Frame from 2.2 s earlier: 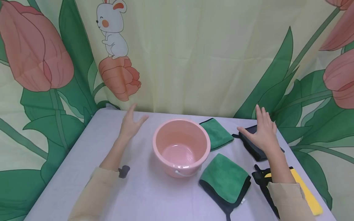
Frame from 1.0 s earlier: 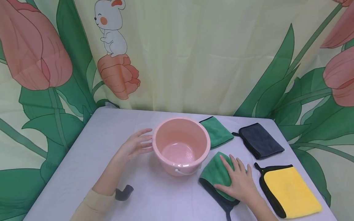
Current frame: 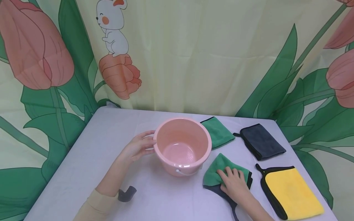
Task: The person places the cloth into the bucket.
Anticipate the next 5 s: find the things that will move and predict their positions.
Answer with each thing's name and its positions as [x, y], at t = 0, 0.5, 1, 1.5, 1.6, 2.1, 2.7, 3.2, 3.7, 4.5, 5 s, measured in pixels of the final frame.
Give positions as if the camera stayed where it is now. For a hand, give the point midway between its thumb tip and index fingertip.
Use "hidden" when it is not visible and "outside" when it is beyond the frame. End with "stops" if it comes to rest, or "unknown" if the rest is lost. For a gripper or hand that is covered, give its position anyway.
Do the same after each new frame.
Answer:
green cloth with black trim: [227, 176] [230, 168] [235, 140] [214, 127] [208, 127] [184, 134] [179, 140] [180, 141] [180, 144] [182, 147] [182, 147]
right hand: [221, 179] [226, 169] [234, 143] [213, 132] [206, 132] [181, 140] [174, 146] [174, 151] [176, 153] [203, 112] [211, 127]

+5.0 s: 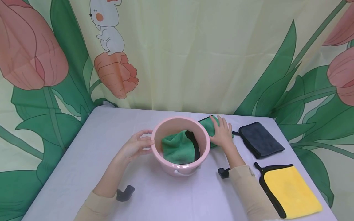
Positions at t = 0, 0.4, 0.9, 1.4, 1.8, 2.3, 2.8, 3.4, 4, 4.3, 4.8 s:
green cloth with black trim: [215, 130] [216, 130] [216, 130] [217, 130] [218, 130] [216, 123] [216, 115] [200, 120] [186, 128] [183, 131] [179, 135]
right hand: [210, 126] [209, 133] [210, 133] [210, 134] [211, 135] [218, 129] [220, 123] [206, 129] [189, 138] [184, 142] [180, 147]

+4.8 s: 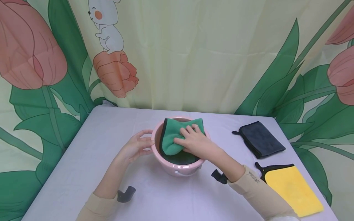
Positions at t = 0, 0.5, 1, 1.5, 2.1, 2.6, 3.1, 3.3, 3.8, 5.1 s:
green cloth with black trim: [180, 135] [177, 138] [177, 140] [178, 143] [180, 144] stops
right hand: [181, 147] [177, 150] [177, 151] [178, 155] [178, 149] [219, 135] [260, 149] [270, 157] [282, 174] [284, 187]

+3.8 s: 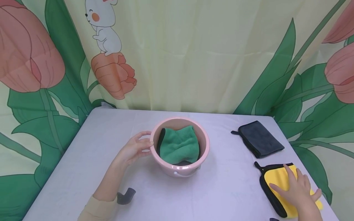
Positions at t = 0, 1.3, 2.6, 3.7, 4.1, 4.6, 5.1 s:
yellow cloth with black trim: [289, 190] [291, 186] [281, 157] [221, 123] [200, 126] [187, 130] [181, 136]
right hand: [281, 173] [284, 186] [277, 161] [222, 133] [200, 134] [184, 138] [176, 145]

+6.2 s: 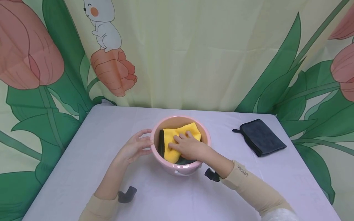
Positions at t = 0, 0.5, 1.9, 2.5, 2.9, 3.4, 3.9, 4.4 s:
dark gray cloth: [262, 137] [262, 137] [262, 137] [262, 137] [262, 136] [261, 135] [258, 132] [248, 120]
right hand: [176, 153] [177, 150] [262, 133] [260, 139] [261, 140] [263, 140] [263, 136] [255, 125]

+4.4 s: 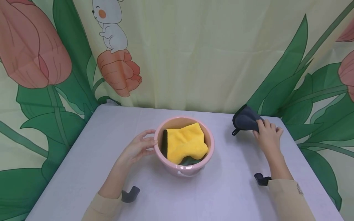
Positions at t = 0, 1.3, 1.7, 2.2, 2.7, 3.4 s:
dark gray cloth: [252, 121] [201, 122] [187, 134] [181, 140] [180, 142] [180, 144]
right hand: [259, 127] [209, 130] [195, 141] [187, 148] [183, 150] [182, 150]

